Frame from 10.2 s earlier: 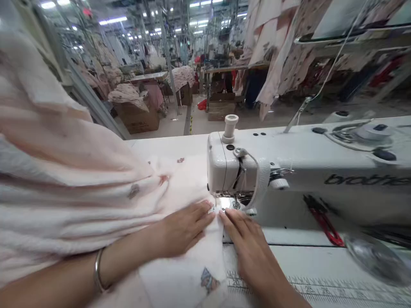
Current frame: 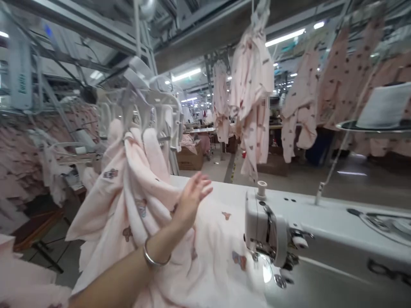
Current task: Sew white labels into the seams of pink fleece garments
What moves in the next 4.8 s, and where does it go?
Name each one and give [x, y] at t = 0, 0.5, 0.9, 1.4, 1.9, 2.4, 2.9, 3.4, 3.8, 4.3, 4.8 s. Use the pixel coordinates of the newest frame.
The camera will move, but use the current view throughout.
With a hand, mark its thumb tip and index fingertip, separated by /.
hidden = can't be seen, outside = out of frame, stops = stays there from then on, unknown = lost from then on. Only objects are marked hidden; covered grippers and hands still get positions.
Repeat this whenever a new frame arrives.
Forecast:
small white printed label: hidden [184, 146] outside outside [253, 279] [252, 284] [252, 285] [252, 284] [253, 286] [254, 288] [254, 269]
left hand: [203, 185]/[204, 176] [184, 145]/[189, 142] [235, 303]/outside [252, 306]/[243, 304] [251, 276]/[244, 275] [251, 277]/[247, 279] [251, 278]/[246, 281] [249, 278]/[245, 280] outside/[254, 293] outside/[254, 295] [239, 293]/[253, 282]

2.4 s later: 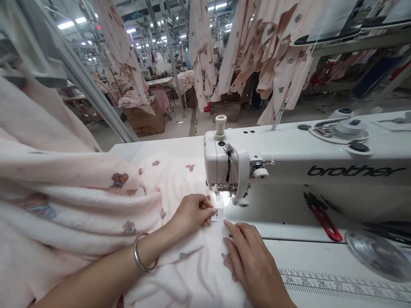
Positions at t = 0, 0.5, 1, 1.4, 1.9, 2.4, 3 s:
pink fleece garment with bear print: [109, 214] [116, 213] [115, 214] [114, 211] [118, 211] [121, 205] [121, 204]
small white printed label: [217, 215] [217, 214] [217, 214] [218, 215] [219, 216] [218, 202] [215, 200]
left hand: [216, 209]/[213, 212] [216, 210]/[212, 213] [214, 210]/[212, 213] [208, 238]/[218, 221] [207, 237]/[219, 221] [207, 226]/[218, 212] [204, 221]/[217, 206]

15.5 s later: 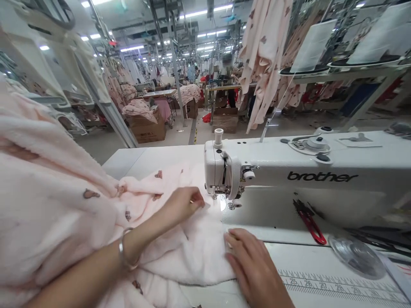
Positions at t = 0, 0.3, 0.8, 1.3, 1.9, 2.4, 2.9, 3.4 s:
small white printed label: [207, 204] hidden hidden hidden [215, 217] stops
left hand: [202, 200]/[201, 203] [208, 201]/[208, 203] [201, 197]/[203, 200] [205, 205]/[207, 207] [213, 211]/[209, 215] [211, 213]/[209, 217] [207, 213]/[207, 207] [204, 239]/[214, 223]
right hand: [234, 250]/[225, 237] [220, 254]/[214, 236] [224, 241]/[226, 251] unknown

